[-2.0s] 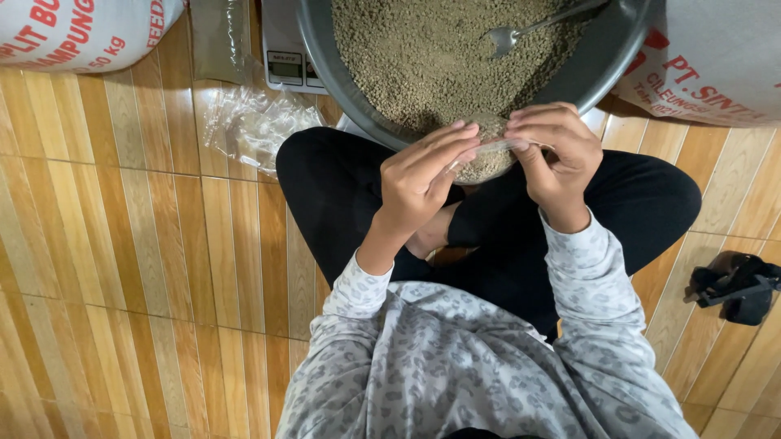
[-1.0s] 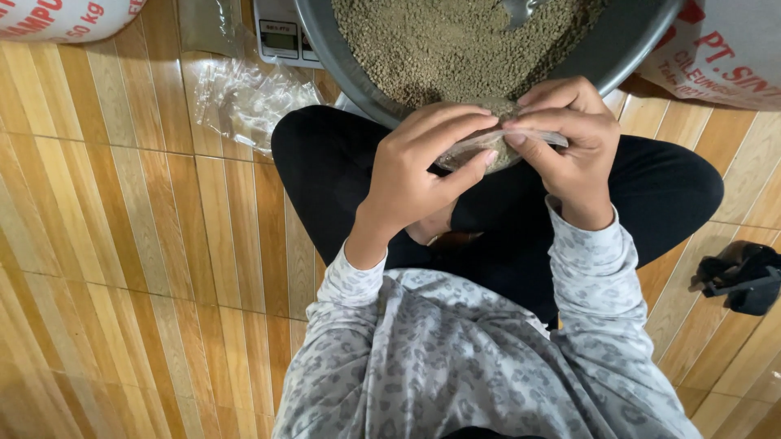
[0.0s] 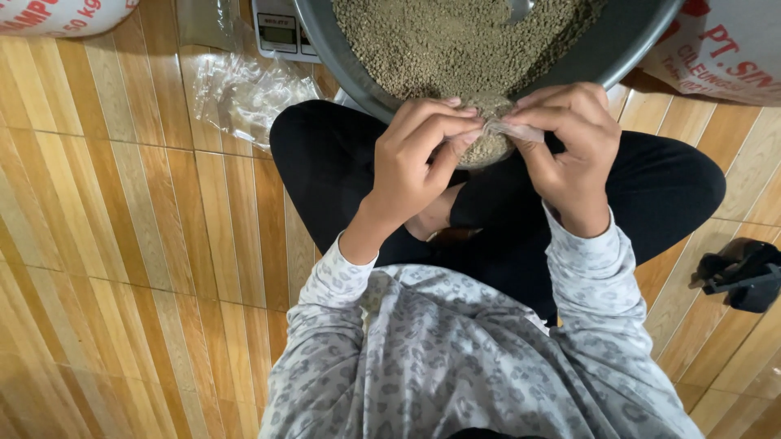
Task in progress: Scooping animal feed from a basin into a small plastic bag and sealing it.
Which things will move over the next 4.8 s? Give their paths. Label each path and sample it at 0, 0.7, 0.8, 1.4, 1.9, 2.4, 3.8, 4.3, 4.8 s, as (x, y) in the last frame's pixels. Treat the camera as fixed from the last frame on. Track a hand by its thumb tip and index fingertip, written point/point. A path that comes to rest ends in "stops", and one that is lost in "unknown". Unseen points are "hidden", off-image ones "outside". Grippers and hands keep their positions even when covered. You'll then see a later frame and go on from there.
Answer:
small clear zip bag of feed: (487, 132) (502, 121) (504, 121) (500, 131) (495, 133) (496, 134) (488, 133) (486, 131) (488, 126)
left hand: (478, 135)/(477, 127) (495, 123)/(500, 109) (500, 121)/(500, 108) (490, 120)/(495, 115) (488, 131)/(493, 120) (487, 130)/(489, 118) (475, 134)/(477, 123) (464, 120)/(469, 118) (462, 116)/(466, 113)
right hand: (500, 124)/(509, 122) (525, 107)/(522, 103) (529, 104)/(524, 101) (511, 125)/(516, 115) (515, 133)/(516, 118) (509, 129)/(518, 118) (530, 108)/(519, 116) (533, 100)/(519, 115) (562, 116)/(564, 95)

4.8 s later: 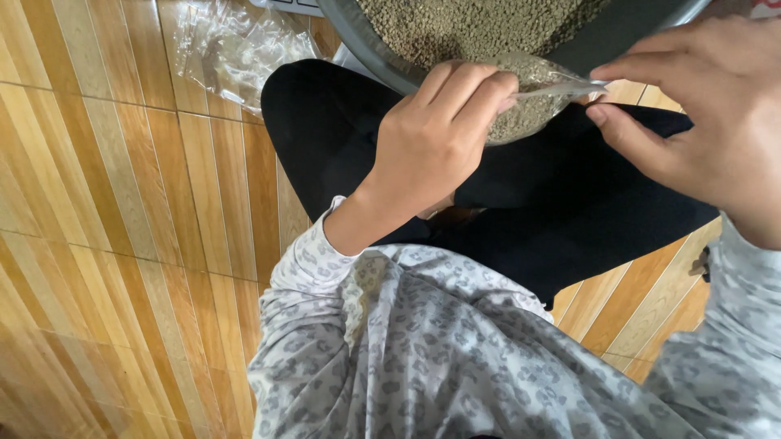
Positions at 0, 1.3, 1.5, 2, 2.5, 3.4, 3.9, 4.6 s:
small clear zip bag of feed: (525, 99) (511, 103) (511, 103) (503, 106) (505, 117) (513, 92) (514, 86) (516, 120)
left hand: (499, 86)/(507, 82) (481, 114)/(488, 102) (477, 109)/(487, 98) (462, 110)/(485, 109) (462, 119)/(488, 118) (488, 112)/(491, 99) (480, 98)/(484, 90) (498, 130)/(499, 124)
right hand: (608, 92)/(616, 66) (543, 82)/(546, 88) (543, 81)/(543, 87) (539, 86)/(516, 96) (554, 89)/(526, 103) (536, 81)/(548, 84) (535, 81)/(546, 82) (552, 108)/(546, 108)

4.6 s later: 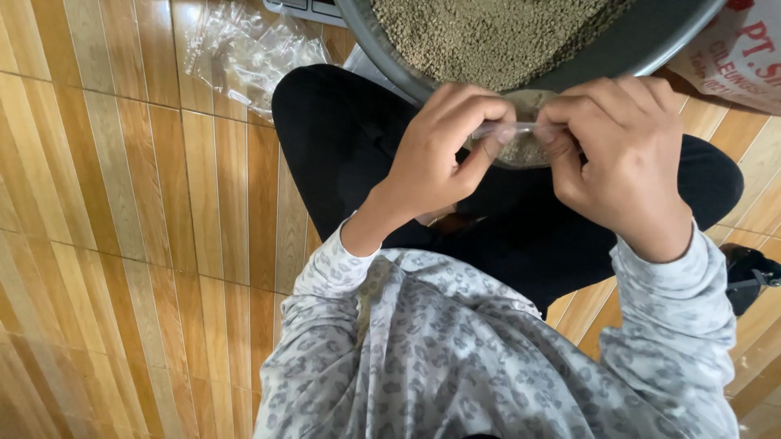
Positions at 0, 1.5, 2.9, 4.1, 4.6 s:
small clear zip bag of feed: (524, 128) (520, 116) (549, 90) (540, 103) (541, 113)
left hand: (507, 136)/(509, 131) (483, 92)/(490, 79) (518, 162)/(499, 58) (520, 132)/(519, 68) (508, 115)/(515, 78)
right hand: (555, 119)/(551, 118) (578, 61)/(602, 86) (681, 64)/(631, 70) (589, 102)/(570, 55) (606, 115)/(578, 54)

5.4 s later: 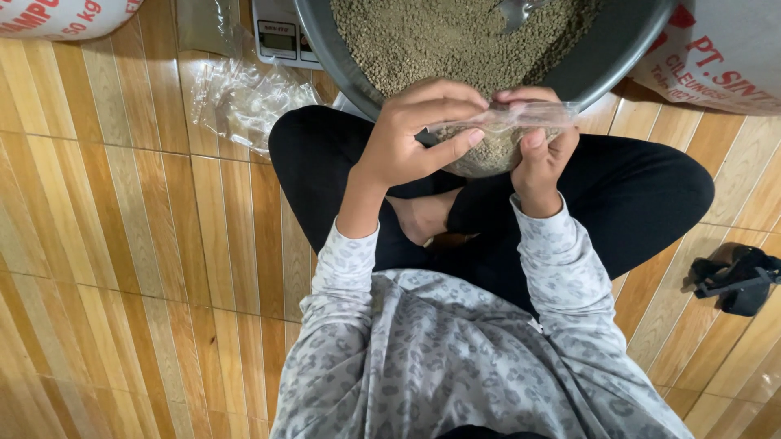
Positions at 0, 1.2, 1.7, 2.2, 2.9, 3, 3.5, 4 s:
small clear zip bag of feed: (494, 137) (486, 149) (477, 154) (481, 149) (474, 144) (475, 143) (470, 144) (469, 139)
left hand: (480, 138)/(483, 118) (469, 167)/(471, 159) (466, 153)/(465, 146) (464, 161)/(472, 149) (442, 134)/(445, 133) (443, 138)/(446, 135) (442, 135)/(445, 135) (455, 142)/(455, 129)
right hand: (534, 128)/(511, 99) (503, 148)/(515, 145) (487, 159)/(494, 139) (497, 144)/(497, 146) (497, 128)/(501, 131) (500, 134)/(503, 133) (492, 128)/(493, 138) (488, 132)/(490, 126)

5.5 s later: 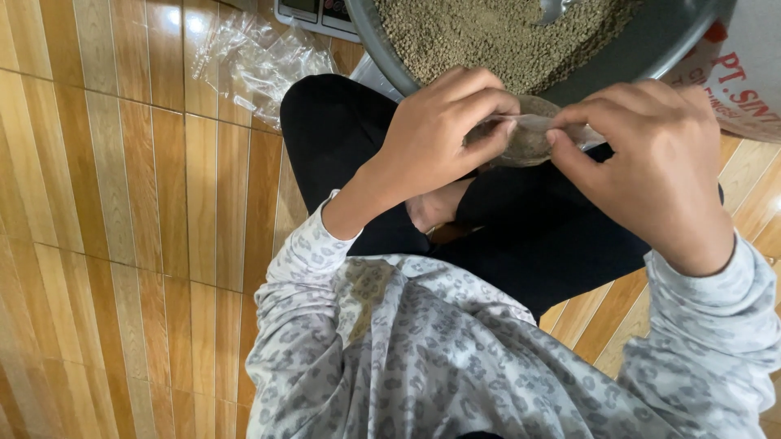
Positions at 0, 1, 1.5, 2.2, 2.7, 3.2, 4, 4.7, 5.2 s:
small clear zip bag of feed: (527, 130) (530, 133) (530, 133) (532, 125) (528, 121) (529, 118) (550, 97) (536, 113) (526, 118)
left hand: (511, 121)/(507, 116) (514, 125)/(514, 121) (518, 125)/(520, 111) (522, 109)/(519, 109) (504, 101)/(510, 99) (489, 94)/(498, 97) (497, 94)/(509, 89) (524, 108)/(527, 103) (515, 118)/(517, 109)
right hand: (566, 123)/(570, 127) (551, 122)/(556, 121) (550, 115)/(551, 116) (543, 122)/(554, 107) (550, 107)/(568, 111) (552, 101)/(610, 133) (608, 91)/(648, 59) (547, 104)/(552, 103) (539, 117)/(565, 127)

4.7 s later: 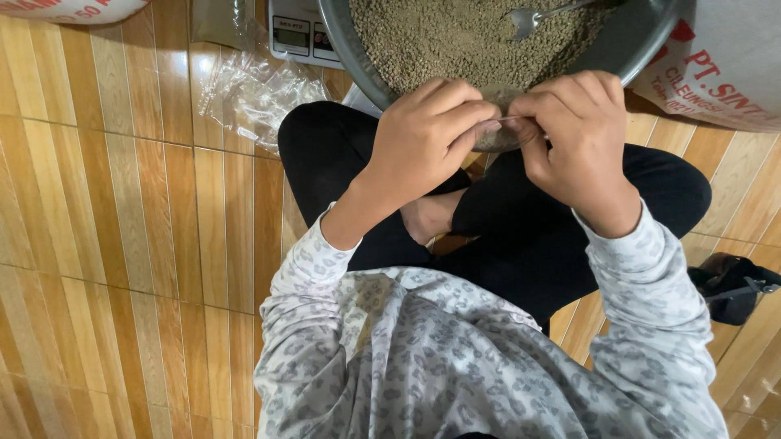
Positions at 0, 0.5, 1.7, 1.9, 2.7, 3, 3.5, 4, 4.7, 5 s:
small clear zip bag of feed: (502, 122) (494, 127) (494, 145) (495, 152) (486, 175) (488, 177) (482, 180) (480, 178) (456, 161) (444, 173)
left hand: (489, 118)/(490, 113) (482, 128)/(482, 119) (485, 127)/(438, 137) (488, 145)/(444, 148) (493, 182)/(456, 195) (493, 190)/(457, 196) (479, 183)/(444, 192) (470, 181)/(442, 186) (456, 181)/(398, 189) (450, 183)/(402, 188)
right hand: (513, 113)/(516, 111) (507, 125)/(531, 132) (513, 136)/(574, 160) (515, 136)/(568, 156) (495, 181)/(511, 185) (503, 185)/(516, 183) (530, 180)/(525, 163) (548, 161)/(547, 162) (512, 177)/(487, 129) (491, 163)/(471, 154)

